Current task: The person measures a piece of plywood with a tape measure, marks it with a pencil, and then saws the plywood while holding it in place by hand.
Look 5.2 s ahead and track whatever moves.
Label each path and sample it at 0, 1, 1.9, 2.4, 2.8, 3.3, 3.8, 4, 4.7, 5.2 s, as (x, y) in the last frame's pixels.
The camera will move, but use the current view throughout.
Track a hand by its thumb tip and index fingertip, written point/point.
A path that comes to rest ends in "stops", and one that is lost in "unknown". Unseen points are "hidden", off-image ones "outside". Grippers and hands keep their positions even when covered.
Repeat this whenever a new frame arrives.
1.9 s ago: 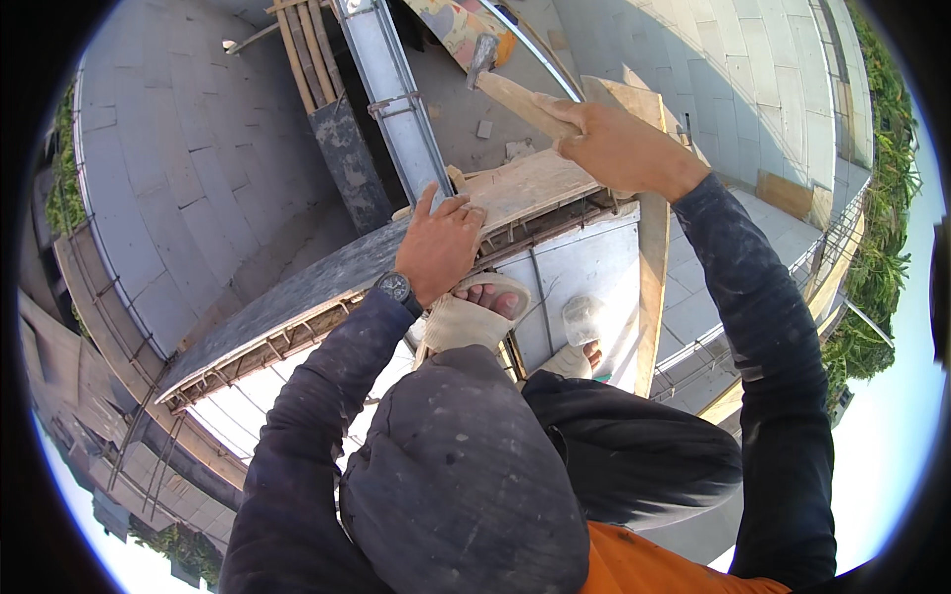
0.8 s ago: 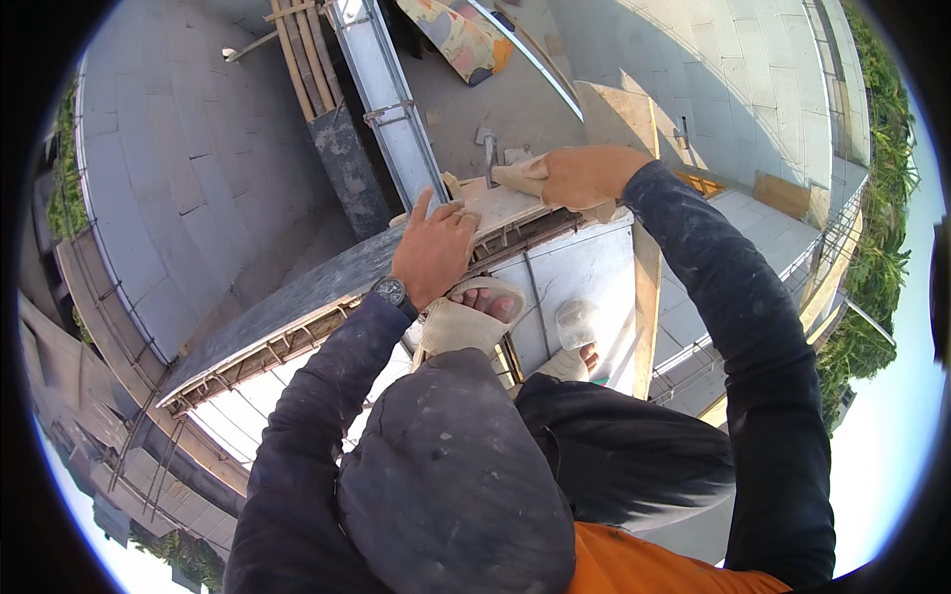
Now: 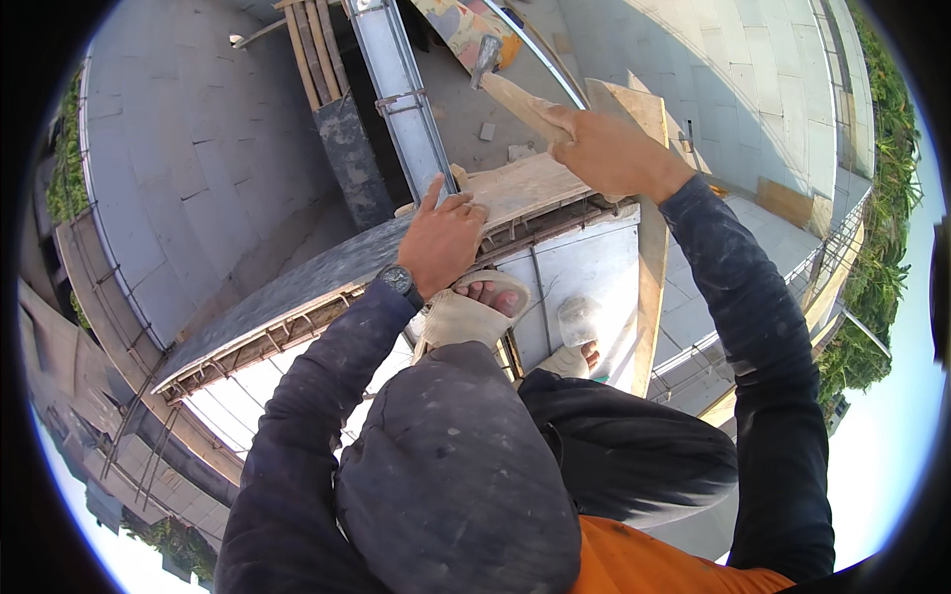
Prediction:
wooden-handled hatchet hammer: (513, 97) (522, 165) (497, 142) (735, 143) (748, 323) (627, 344) (611, 342) (595, 341) (561, 327) (587, 337)
left hand: (475, 233)/(481, 208) (476, 232)/(481, 207) (478, 234)/(483, 215) (536, 208)/(521, 190) (529, 200)/(510, 191) (503, 191)/(505, 186) (533, 173)/(528, 167) (529, 174)/(530, 169) (573, 164)/(570, 157) (497, 180)/(491, 176)
right hand: (554, 178)/(544, 166) (559, 184)/(557, 177) (541, 164)/(539, 165) (738, 181)/(750, 121) (709, 383)/(722, 344) (607, 408)/(632, 377) (601, 444)/(622, 421) (582, 464)/(602, 447) (543, 390)/(557, 376) (567, 397)/(577, 381)

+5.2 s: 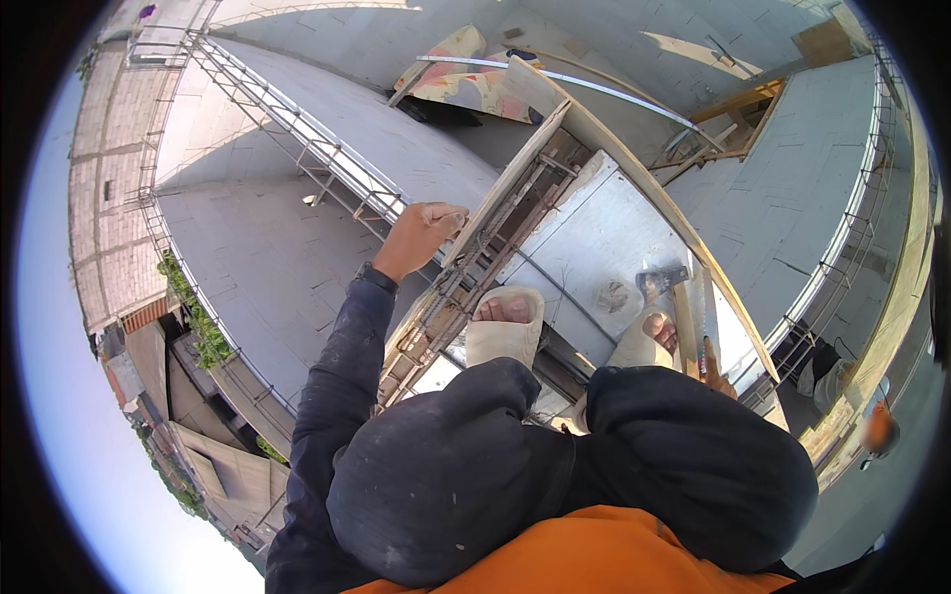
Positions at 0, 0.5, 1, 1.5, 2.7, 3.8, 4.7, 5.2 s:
left hand: (455, 218)/(461, 216) (456, 257)/(460, 245) (458, 256)/(457, 244) (450, 259)/(455, 250) (470, 234)/(467, 227) (552, 133)/(550, 115) (548, 132)/(548, 116) (544, 125)/(544, 145)
right hand: (686, 387)/(697, 365) (700, 239)/(702, 220) (699, 239)/(702, 226) (694, 240)/(699, 228) (595, 119)/(597, 114) (592, 128)/(594, 127) (593, 150)/(596, 135) (594, 159)/(593, 144)

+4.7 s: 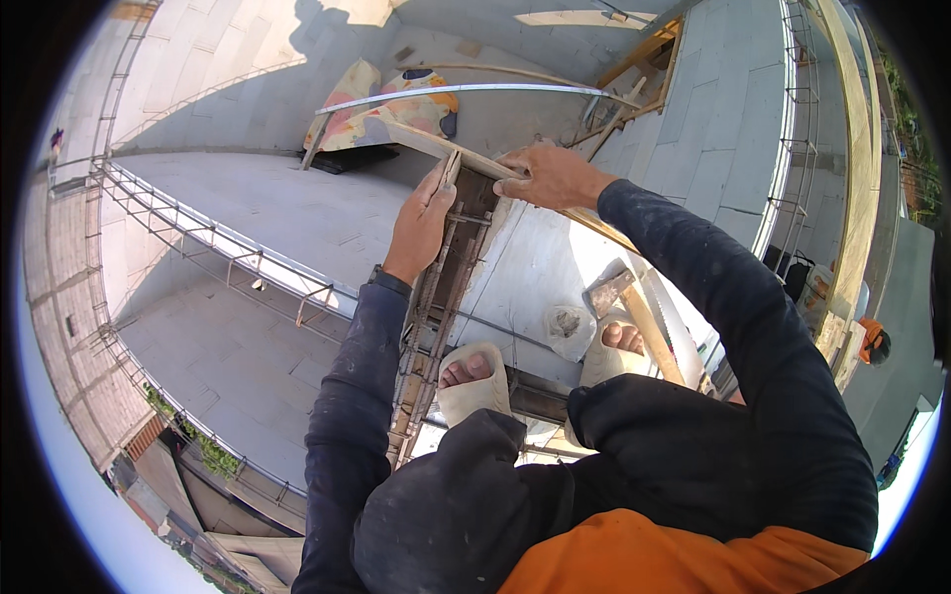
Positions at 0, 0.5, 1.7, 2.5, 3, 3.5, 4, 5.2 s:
left hand: (448, 185)/(445, 163) (443, 176)/(452, 190) (473, 197)/(462, 172) (442, 213)/(428, 190) (401, 303)/(394, 289) (409, 312)/(400, 298) (415, 298)/(404, 277) (416, 319)/(411, 311)
right hand: (500, 186)/(500, 164) (504, 192)/(500, 173) (481, 129)/(480, 143) (476, 126)/(488, 112) (460, 172)/(456, 151) (487, 162)/(496, 130) (501, 165)/(519, 164) (513, 191)/(517, 156)

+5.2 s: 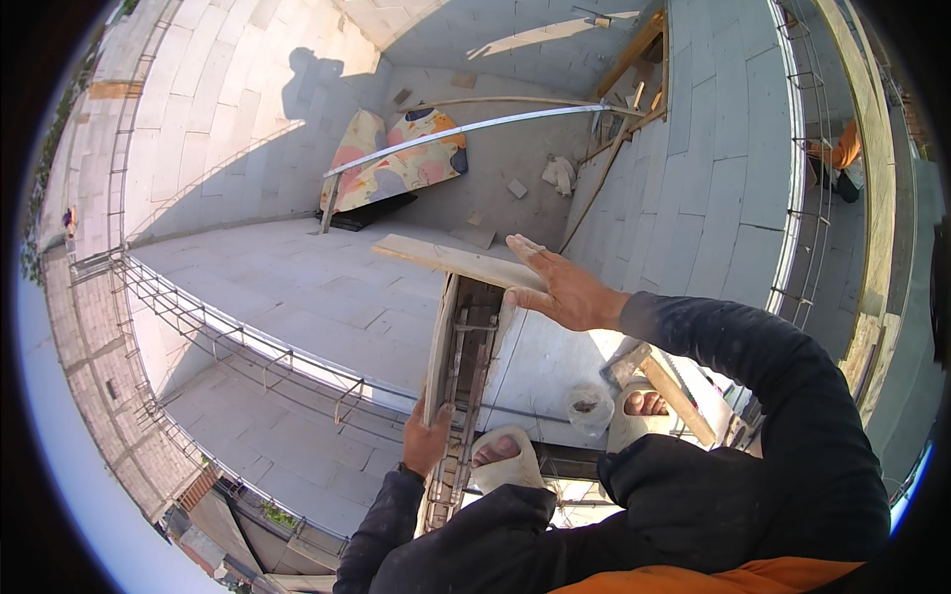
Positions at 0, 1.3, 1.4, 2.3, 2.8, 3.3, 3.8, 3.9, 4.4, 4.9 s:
left hand: (445, 406)/(440, 396) (459, 390)/(441, 359) (459, 388)/(443, 359) (456, 393)/(443, 363) (469, 376)/(448, 346) (469, 371)/(449, 341) stops
right hand: (514, 291)/(516, 241) (510, 249)/(531, 233) (512, 243)/(530, 228) (505, 233)/(521, 202) (502, 251)/(526, 233) (524, 215)/(524, 218) (511, 232)/(519, 228) (510, 242)/(515, 227) (496, 249)/(510, 230) (475, 244)/(496, 229)

